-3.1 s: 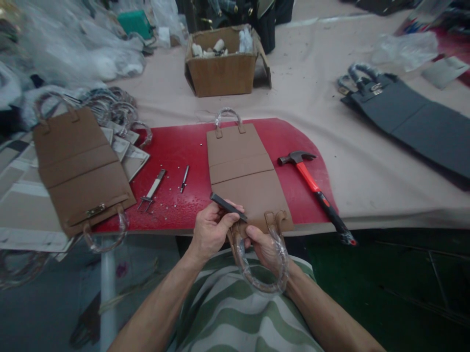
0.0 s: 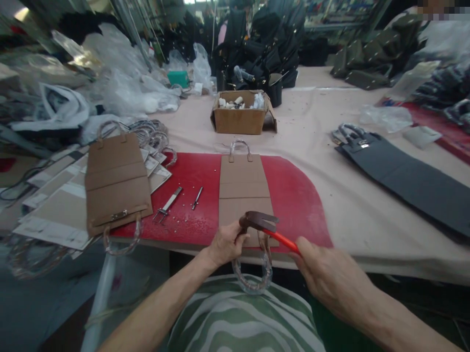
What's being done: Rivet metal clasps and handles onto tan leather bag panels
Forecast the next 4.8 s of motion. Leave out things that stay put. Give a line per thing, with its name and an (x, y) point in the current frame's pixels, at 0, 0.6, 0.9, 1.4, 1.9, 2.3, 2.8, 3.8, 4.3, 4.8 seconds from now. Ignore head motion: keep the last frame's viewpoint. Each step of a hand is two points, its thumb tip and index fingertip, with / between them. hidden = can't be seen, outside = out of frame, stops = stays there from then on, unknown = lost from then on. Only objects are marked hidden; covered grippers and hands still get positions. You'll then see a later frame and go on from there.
claw hammer with orange and black handle: (288, 242) (309, 225) (309, 228) (309, 228) (309, 228) (309, 228) (309, 228) (309, 228) (310, 229) (320, 238)
flat dark steel punch: (242, 226) (243, 233) (239, 230) (232, 229) (238, 219) (238, 222) (237, 222) (240, 221) (249, 235) (247, 236)
left hand: (244, 235)/(247, 231) (243, 236)/(246, 232) (241, 236)/(245, 233) (238, 236)/(239, 234) (246, 224)/(241, 221) (245, 229)/(242, 226) (243, 230)/(241, 227) (243, 231)/(244, 228) (246, 240)/(249, 238) (245, 239)/(248, 238)
right hand: (308, 247)/(314, 260) (299, 238)/(295, 242) (267, 253)/(258, 257) (247, 262)/(247, 269) (255, 244)/(254, 247) (254, 247)/(254, 242) (252, 247)/(250, 245) (248, 246)/(244, 260) (302, 240)/(303, 241) (310, 217)/(309, 229)

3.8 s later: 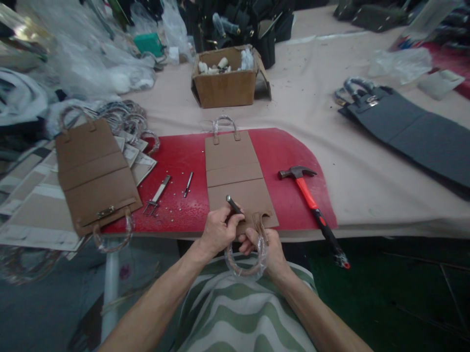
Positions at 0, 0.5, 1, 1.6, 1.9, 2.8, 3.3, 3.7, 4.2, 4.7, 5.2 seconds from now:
claw hammer with orange and black handle: (311, 203) (312, 204) (324, 215) (302, 234) (308, 208) (297, 197) (297, 196) (296, 197) (297, 197) (298, 200) (313, 228)
flat dark steel punch: (234, 205) (245, 217) (246, 217) (244, 218) (244, 216) hidden hidden (171, 186) stops
thin round metal hole punch: (189, 184) (189, 184) (189, 184) (189, 184) (189, 184) (189, 184) (211, 195) (235, 208) (236, 211) (238, 215) (243, 221)
left hand: (240, 214)/(241, 211) (244, 222)/(247, 220) (242, 222)/(246, 221) (241, 222)/(246, 219) (242, 221)/(246, 219) (179, 180)/(175, 182) unknown
right hand: (246, 229)/(243, 242) (304, 217)/(305, 217) (314, 192)/(312, 205) (300, 239)/(310, 252) (298, 200)/(303, 212) (292, 196)/(296, 196) (293, 196)/(296, 197) (293, 198)/(296, 198) (293, 198)/(296, 197) (292, 199)/(295, 197) (304, 224)/(308, 233)

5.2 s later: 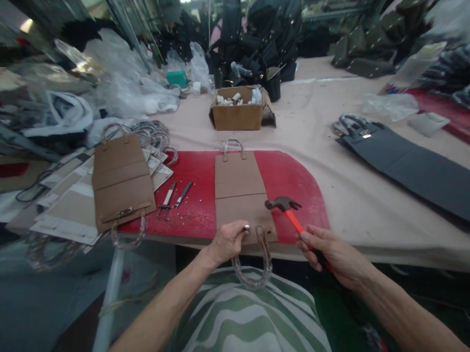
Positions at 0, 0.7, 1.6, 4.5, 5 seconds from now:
claw hammer with orange and black handle: (307, 238) (284, 247) (293, 210) (259, 196) (259, 196)
tan leather bag panel with metal clasp: (123, 181) (123, 181) (123, 181) (121, 158) (242, 178)
thin round metal hole punch: (245, 230) (245, 229) (245, 225) (197, 201) (197, 201)
left hand: (245, 230)/(250, 230) (243, 231)/(249, 231) (245, 226)/(248, 228) (122, 197)/(118, 196) (238, 212)/(237, 218)
right hand: (298, 232)/(304, 243) (294, 244)/(297, 256) (288, 214)/(287, 209) unknown

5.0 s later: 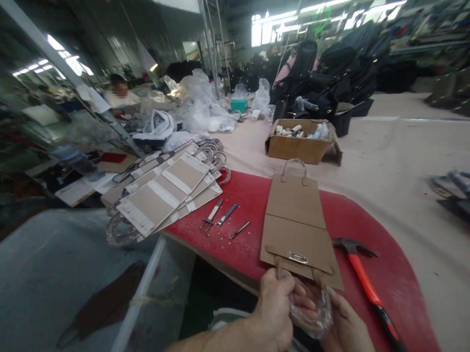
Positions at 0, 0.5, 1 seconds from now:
left hand: (292, 268)/(286, 272) (287, 275)/(285, 299) (215, 218)/(206, 220)
right hand: (324, 280)/(302, 284) (339, 282)/(310, 266) (310, 271)/(308, 266)

